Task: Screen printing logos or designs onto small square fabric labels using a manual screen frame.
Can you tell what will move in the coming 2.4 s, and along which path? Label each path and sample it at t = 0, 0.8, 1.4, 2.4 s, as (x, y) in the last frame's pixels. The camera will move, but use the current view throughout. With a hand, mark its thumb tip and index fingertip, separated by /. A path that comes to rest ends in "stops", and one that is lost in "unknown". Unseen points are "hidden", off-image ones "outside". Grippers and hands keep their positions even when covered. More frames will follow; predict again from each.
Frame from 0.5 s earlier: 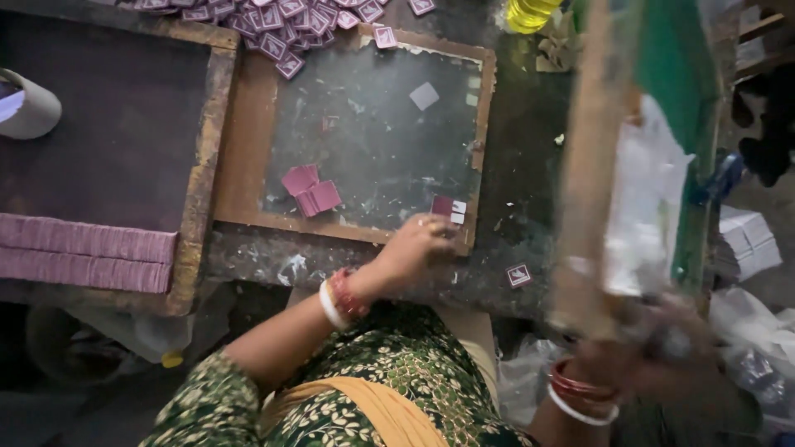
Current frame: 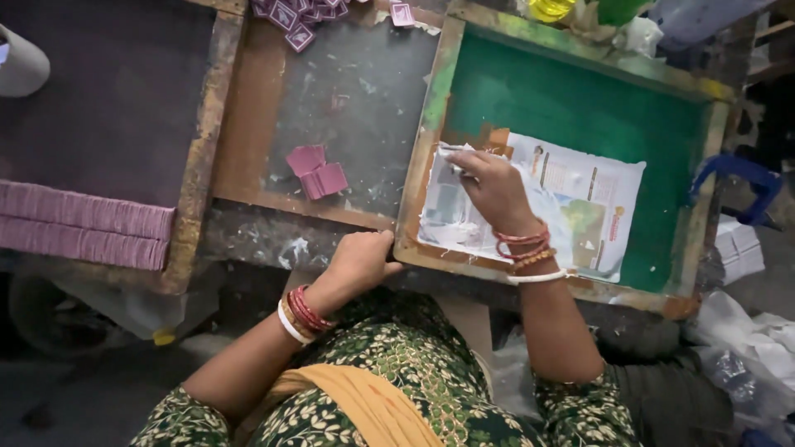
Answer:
wooden screen printing frame with green mesh: (562, 161) (660, 151) (682, 161) (632, 160)
small ink-covered squeegee: (461, 158) (654, 277) (701, 269) (609, 266)
small square maroon label: (330, 179) (330, 179) (328, 186) (444, 197)
left hand: (399, 267)/(382, 251) (445, 188)/(441, 182) (345, 198)/(343, 189) (433, 256)/(447, 242)
right hand: (462, 174)/(451, 157) (656, 319)/(681, 313) (694, 346)/(727, 344) (629, 293)/(638, 283)

